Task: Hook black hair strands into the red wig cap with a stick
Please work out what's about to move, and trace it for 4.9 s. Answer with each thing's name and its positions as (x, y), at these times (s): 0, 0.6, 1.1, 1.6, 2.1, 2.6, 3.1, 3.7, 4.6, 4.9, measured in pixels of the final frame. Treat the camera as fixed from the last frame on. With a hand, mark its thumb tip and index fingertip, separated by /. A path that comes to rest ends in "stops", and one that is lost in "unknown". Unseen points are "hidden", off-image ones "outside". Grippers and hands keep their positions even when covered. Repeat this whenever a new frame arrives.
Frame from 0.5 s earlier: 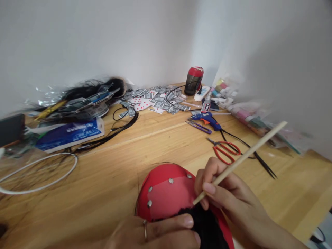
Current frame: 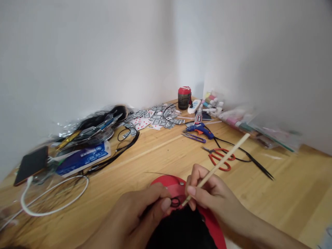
wooden hook stick: (216, 169) (216, 168) (213, 168) (211, 168) (207, 167) (205, 169) (209, 170) (214, 172) (227, 176) (231, 177)
small bunch of black hair strands: (175, 203) hidden hidden hidden hidden (158, 215) (157, 214) (157, 212) stops
left hand: (170, 198)/(171, 216) (174, 201)/(174, 218) (172, 202)/(174, 211) (159, 220)/(166, 227) (145, 234)/outside (158, 206)/(170, 217) (156, 205)/(166, 217) (155, 200)/(167, 212) stops
right hand: (185, 184)/(192, 192) (185, 183)/(191, 191) (185, 182)/(194, 192) (186, 181)/(193, 187) (185, 180)/(192, 186) (183, 183)/(191, 188) (185, 189)/(193, 191) (188, 191)/(193, 195) (190, 194)/(197, 201) (189, 194)/(198, 201)

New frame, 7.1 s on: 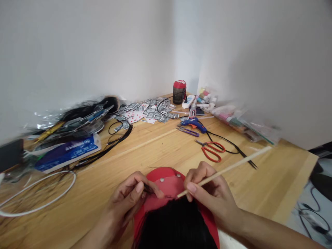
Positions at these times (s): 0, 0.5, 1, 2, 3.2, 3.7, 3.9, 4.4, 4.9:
wooden hook stick: (224, 172) (241, 183) (231, 174) (236, 177) (225, 173) (216, 167) (215, 166) (217, 166) (219, 165)
small bunch of black hair strands: (148, 190) (147, 184) (147, 185) (148, 187) (149, 186) (151, 189) (151, 191) (153, 194) (155, 196)
left hand: (145, 182)/(149, 191) (144, 176)/(154, 191) (143, 177)/(151, 191) (144, 178)/(150, 191) (144, 178)/(150, 190) (146, 180)/(152, 194) (147, 182)/(154, 195) (148, 186)/(157, 199) (149, 189)/(157, 200)
right hand: (188, 182)/(196, 189) (189, 188)/(196, 201) (187, 186)/(195, 196) (187, 185)/(192, 194) (186, 186)/(192, 192) (184, 180)/(190, 185) (186, 179)/(194, 186) (188, 178)/(199, 188) (187, 178)/(200, 189)

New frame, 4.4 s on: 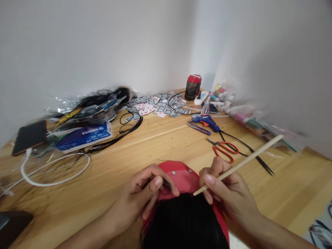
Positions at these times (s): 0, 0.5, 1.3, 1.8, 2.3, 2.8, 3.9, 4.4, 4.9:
wooden hook stick: (238, 165) (240, 164) (242, 161) (247, 161) (296, 151) (238, 247) outside outside (180, 208)
small bunch of black hair strands: (167, 185) (168, 187) (169, 189) (160, 174) (122, 142) (155, 194) hidden (135, 171) (165, 193)
left hand: (161, 176)/(169, 189) (163, 179)/(169, 191) (165, 180)/(173, 190) (153, 166)/(159, 176) (126, 135)/(124, 144) (149, 184)/(149, 200) unknown
right hand: (204, 173)/(214, 186) (203, 173)/(215, 186) (205, 164)/(216, 179) (207, 164)/(217, 179) (239, 129)/(243, 133) (205, 216)/(196, 208) outside/(168, 223) outside unknown

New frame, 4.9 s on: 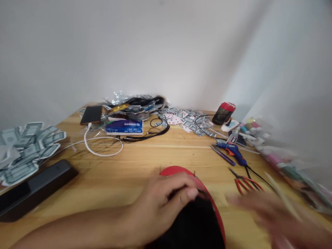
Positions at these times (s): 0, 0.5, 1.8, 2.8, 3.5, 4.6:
wooden hook stick: (208, 214) (250, 177) (251, 143) (235, 174) (264, 162) (221, 178)
small bunch of black hair strands: (202, 194) (200, 144) (182, 120) (190, 139) (198, 140) (174, 117)
left hand: (194, 188)/(204, 199) (198, 141)/(198, 150) (148, 106)/(152, 110) (194, 145)/(190, 157) (192, 135)/(183, 150) (174, 117)/(173, 125)

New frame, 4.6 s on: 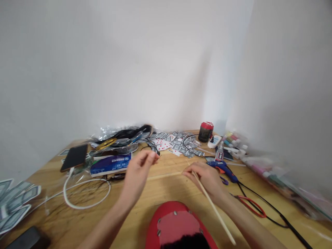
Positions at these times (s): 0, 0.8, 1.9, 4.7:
wooden hook stick: (214, 207) (218, 227) (218, 196) hidden
small bunch of black hair strands: (157, 151) (181, 182) (174, 178) hidden
left hand: (157, 153)/(157, 159) (184, 182)/(185, 195) (174, 166)/(172, 176) unknown
right hand: (185, 171)/(186, 177) (181, 187)/(178, 184) (181, 175)/(180, 176) unknown

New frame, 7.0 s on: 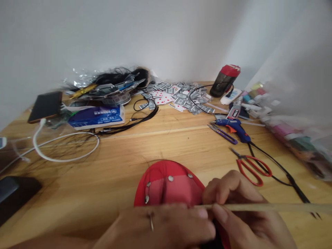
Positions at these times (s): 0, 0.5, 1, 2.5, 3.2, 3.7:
wooden hook stick: (265, 207) (284, 201) (292, 201) (267, 182) (251, 178) (259, 205)
small bunch of black hair strands: hidden (191, 209) (192, 207) hidden hidden (178, 213)
right hand: (210, 195)/(216, 207) (210, 195)/(218, 209) (207, 196)/(217, 209) (207, 187)/(212, 196) (206, 189)/(213, 195) (207, 197)/(218, 209)

